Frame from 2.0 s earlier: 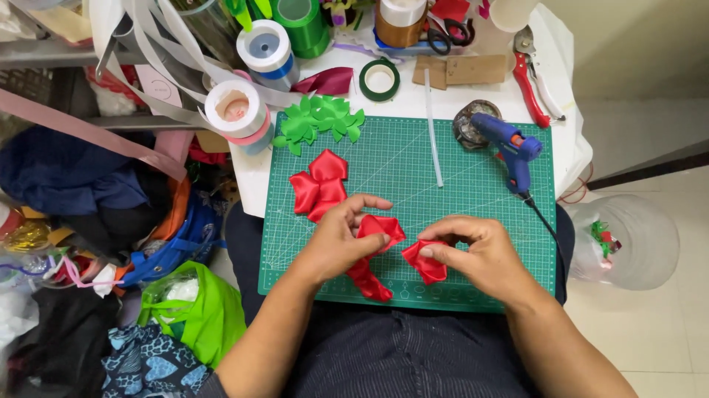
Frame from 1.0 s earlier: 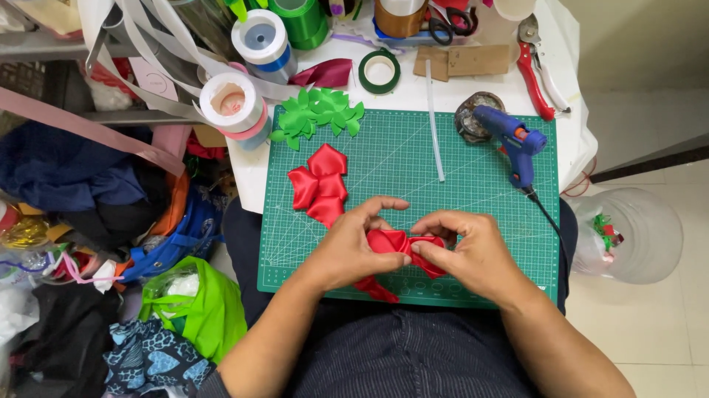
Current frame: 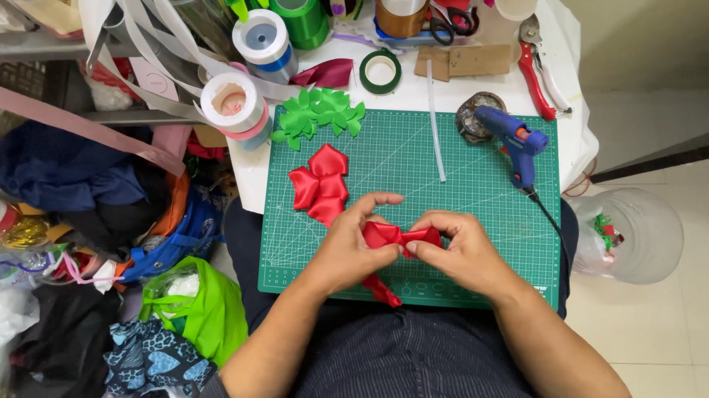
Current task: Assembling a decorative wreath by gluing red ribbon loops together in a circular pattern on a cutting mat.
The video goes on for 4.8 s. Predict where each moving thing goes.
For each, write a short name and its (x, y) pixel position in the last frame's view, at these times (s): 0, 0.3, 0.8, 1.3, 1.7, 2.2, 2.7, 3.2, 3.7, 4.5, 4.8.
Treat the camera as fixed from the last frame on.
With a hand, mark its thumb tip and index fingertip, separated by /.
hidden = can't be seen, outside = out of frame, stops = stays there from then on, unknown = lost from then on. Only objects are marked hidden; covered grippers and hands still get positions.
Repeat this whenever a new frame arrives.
chain of red ribbon petals: (377, 276) (373, 273) (374, 265) (374, 265) (373, 263) (376, 266) (376, 265) (376, 260) (353, 266) (329, 270) (346, 269)
blue hot glue gun: (515, 136) (515, 136) (515, 136) (515, 136) (519, 154) (469, 252) (465, 254) (476, 228) (515, 134) stops
red ribbon petal: (421, 240) (416, 234) (398, 223) (382, 211) (377, 212) (380, 212) (381, 213) (376, 212) (334, 222) (313, 229) (330, 226)
red ribbon petal: (327, 210) (327, 210) hidden hidden hidden hidden hidden hidden hidden (329, 207) (379, 199)
left hand: (396, 255)/(402, 206) (393, 247)/(396, 199) (387, 239)/(392, 198) (389, 223)/(393, 196) (384, 223)/(388, 195) (389, 223)/(392, 194) (391, 224)/(396, 195) (384, 221)/(389, 193) (345, 233)/(344, 200) (323, 238)/(320, 204) (343, 238)/(342, 203)
right hand: (412, 245)/(404, 241) (407, 248)/(401, 217) (418, 236)/(416, 215) (518, 170)/(575, 142) (508, 166)/(501, 165) (465, 271)/(472, 256) (461, 270)/(469, 263) (474, 248)/(486, 241) (510, 144)/(531, 127) (330, 221)/(333, 199) (394, 198)/(382, 197)

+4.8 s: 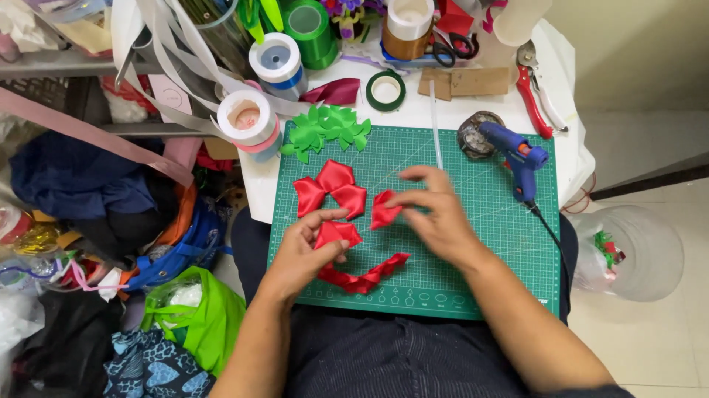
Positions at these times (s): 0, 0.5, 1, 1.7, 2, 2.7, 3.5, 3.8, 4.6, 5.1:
chain of red ribbon petals: (352, 276) (387, 273) (392, 271) (392, 269) (396, 270) (394, 268) (374, 253) (378, 260) (375, 253) (377, 253)
blue hot glue gun: (516, 150) (516, 150) (516, 150) (516, 150) (516, 150) (516, 150) (516, 150) (516, 150) (458, 264) (457, 266)
red ribbon petal: (338, 234) (385, 232) (393, 236) (391, 241) (394, 244) (387, 239) hidden hidden hidden hidden
red ribbon petal: (385, 209) (444, 254) (431, 254) (430, 251) (431, 252) (425, 244) (390, 221) (387, 233) (370, 222) (372, 222)
left hand: (350, 246)/(349, 213) (392, 248)/(396, 213) (400, 253)/(409, 218) (402, 262)/(409, 215) (405, 265)/(414, 213) (400, 258)/(404, 203) (388, 235)/(395, 182) (388, 251)/(393, 203) (383, 234)/(376, 186) (385, 234)/(380, 186)
right hand: (400, 209)/(388, 207) (443, 251)/(456, 253) (427, 254)/(445, 249) (420, 257)/(424, 225) (417, 257)/(411, 252) (412, 255)/(409, 223) (476, 206)/(499, 188) (501, 178)/(529, 158) (453, 279)/(455, 265) (451, 281)/(456, 272)

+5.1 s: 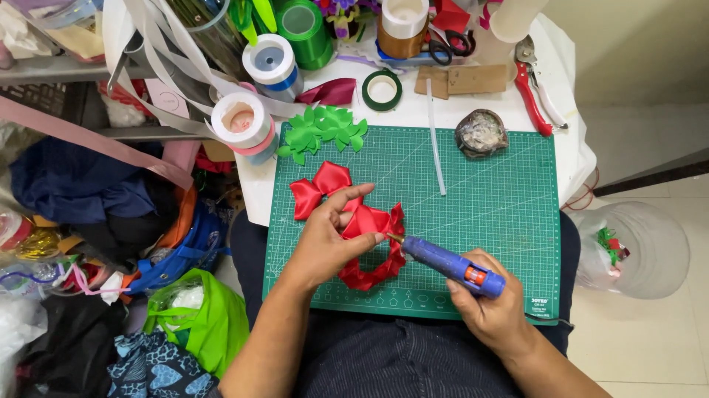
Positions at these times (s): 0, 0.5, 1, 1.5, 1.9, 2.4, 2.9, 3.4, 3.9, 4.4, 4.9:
chain of red ribbon petals: (373, 254) (370, 253) (345, 262) (341, 268) (352, 261) (340, 266) (359, 253) (366, 254) (365, 253) (365, 254) (369, 251)
blue hot glue gun: (455, 266) (473, 234) (511, 149) stops
red ribbon petal: (368, 223) (360, 223) (321, 232) (318, 237) (334, 231) (328, 237) (357, 224) (370, 234) stops
red ribbon petal: (351, 203) (351, 203) (351, 203) (345, 203) (343, 206) (354, 210) (414, 247) (412, 247) (410, 248) (404, 248) (400, 247)
left hand: (381, 236)/(376, 187) (368, 239)/(361, 191) (332, 244)/(321, 202) (332, 252)/(322, 207) (345, 245)/(338, 202) (337, 253)/(334, 208) (366, 244)/(365, 197) (381, 255)/(384, 204) (386, 261)/(385, 194) (381, 258)/(380, 193) (378, 258)/(378, 193)
right hand: (449, 282)/(454, 273) (465, 253)/(475, 252) (503, 156)/(549, 127) (366, 207)/(343, 207) (382, 202)/(373, 197) (361, 212)/(350, 206) (406, 253)/(400, 252) (409, 253)/(400, 256) (406, 254)/(394, 256) (394, 248)/(385, 242) (390, 244)/(384, 244)

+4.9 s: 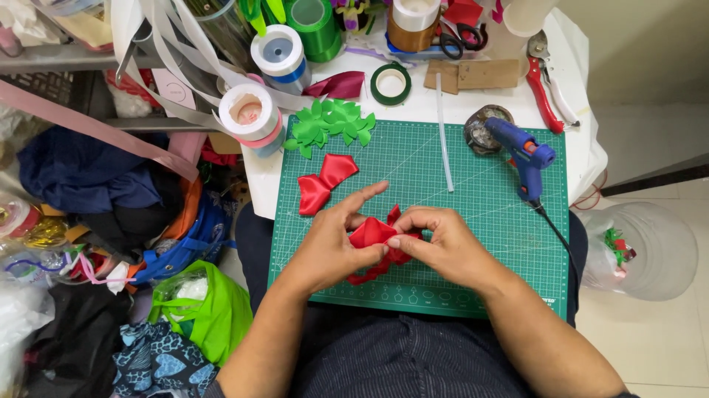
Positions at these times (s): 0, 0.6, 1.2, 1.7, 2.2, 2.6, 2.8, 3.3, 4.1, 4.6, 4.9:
chain of red ribbon petals: (373, 248) (367, 246) (382, 246) (370, 225) (365, 220) (367, 221) (367, 222) (366, 222) (360, 225) (344, 242) (345, 254)
blue hot glue gun: (523, 148) (523, 148) (523, 148) (521, 150) (489, 215) (437, 249) (431, 248) (434, 249) (512, 158) (524, 145) (524, 145)
red ribbon petal: (404, 244) (401, 234) (394, 234) (351, 209) (346, 205) (351, 210) (352, 213) (352, 214) (335, 222) (312, 247) (322, 258)
red ribbon petal: (339, 168) (339, 168) (339, 168) (339, 168) (339, 168) (339, 168) (339, 168) (339, 168) (339, 168) (339, 168) (329, 179)
left hand: (382, 255)/(383, 190) (378, 242)/(377, 180) (385, 250)/(397, 194) (345, 224)/(347, 210) (354, 219)/(355, 202) (356, 221)/(352, 227) (365, 227)/(358, 230) (365, 227)/(355, 234) (345, 235)/(336, 242) (326, 260)/(315, 267) (336, 275)/(325, 280)
right hand: (395, 242)/(388, 241) (394, 247)/(389, 237) (400, 252)/(395, 226) (502, 178)/(525, 160) (476, 229)/(477, 252) (433, 264)/(434, 251) (428, 261)/(431, 253) (430, 260)/(435, 257) (501, 175)/(512, 182) (487, 150)/(555, 127) (327, 195)/(320, 173)

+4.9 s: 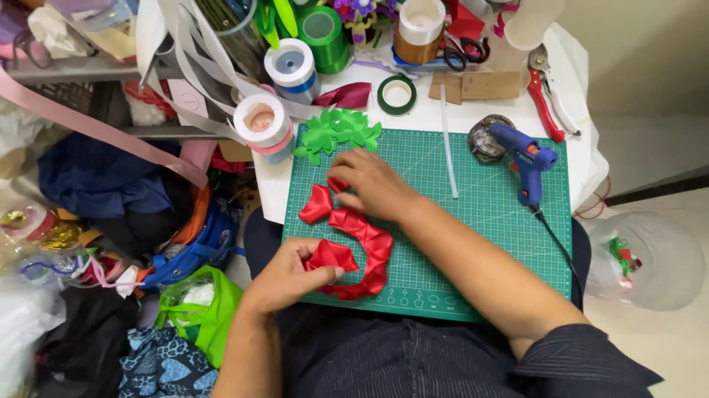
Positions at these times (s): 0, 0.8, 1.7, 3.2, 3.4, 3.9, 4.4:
chain of red ribbon petals: (354, 254) (389, 239) (388, 237) (389, 244) stops
red ribbon petal: (332, 258) (376, 225) (390, 232) (388, 240) (389, 240) (388, 238) (384, 234)
red ribbon petal: (338, 182) (448, 231) (428, 233) stops
left hand: (345, 275)/(335, 279) (396, 239)/(390, 240) (410, 248)/(402, 245) (401, 258)/(401, 244) (406, 260)/(403, 245) (402, 252)/(396, 253) (398, 248)/(395, 247)
right hand: (336, 198)/(330, 177) (452, 226)/(464, 221) (434, 223)/(456, 230) (413, 244)/(421, 224) (413, 241)/(425, 225) (412, 248)/(424, 223) (412, 249)/(425, 224)

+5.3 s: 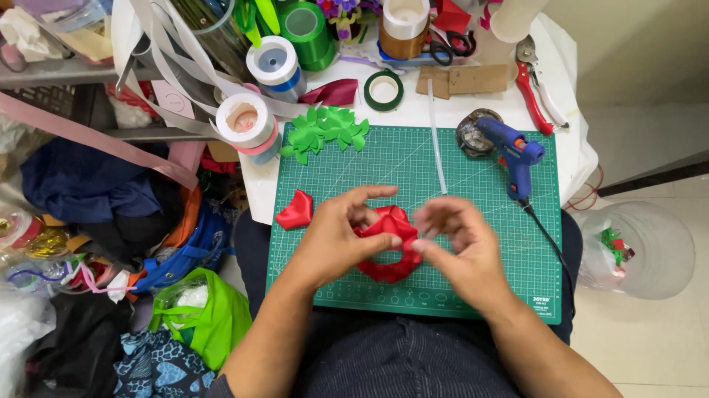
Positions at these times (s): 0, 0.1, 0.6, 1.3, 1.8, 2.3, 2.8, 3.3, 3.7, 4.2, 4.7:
chain of red ribbon petals: (385, 243) (388, 239) (379, 239) (377, 240) (376, 240) (376, 241) (376, 241) (375, 245) (360, 265) (343, 280) (354, 266)
blue hot glue gun: (513, 146) (513, 146) (511, 144) (444, 255) (441, 257) (441, 259) (443, 258) (487, 197) (519, 138) (516, 143) (516, 143)
red ribbon petal: (388, 226) (376, 219) (351, 217) (353, 221) (354, 223) (353, 224) (353, 224) (346, 230) (320, 262) (301, 281) (323, 244)
red ribbon petal: (296, 211) (296, 211) (296, 211) (296, 211) (296, 211) (296, 211) (296, 211) (296, 211) (296, 211) (290, 215) (380, 213)
left hand: (398, 244)/(397, 193) (389, 237)/(387, 196) (370, 220)/(362, 202) (365, 219)/(361, 214) (370, 233)/(362, 214) (369, 234)/(362, 214) (367, 233)/(362, 214) (356, 241)/(355, 214) (333, 272)/(328, 254) (312, 288)/(305, 271) (336, 257)/(332, 227)
right hand: (412, 245)/(426, 205) (471, 209)/(501, 189) (504, 163)/(517, 157) (441, 271)/(443, 256) (438, 271)/(441, 262) (438, 274)/(442, 267) (439, 273)/(446, 269) (479, 213)/(488, 213) (508, 151)/(548, 123) (326, 222)/(294, 213) (384, 201)/(376, 189)

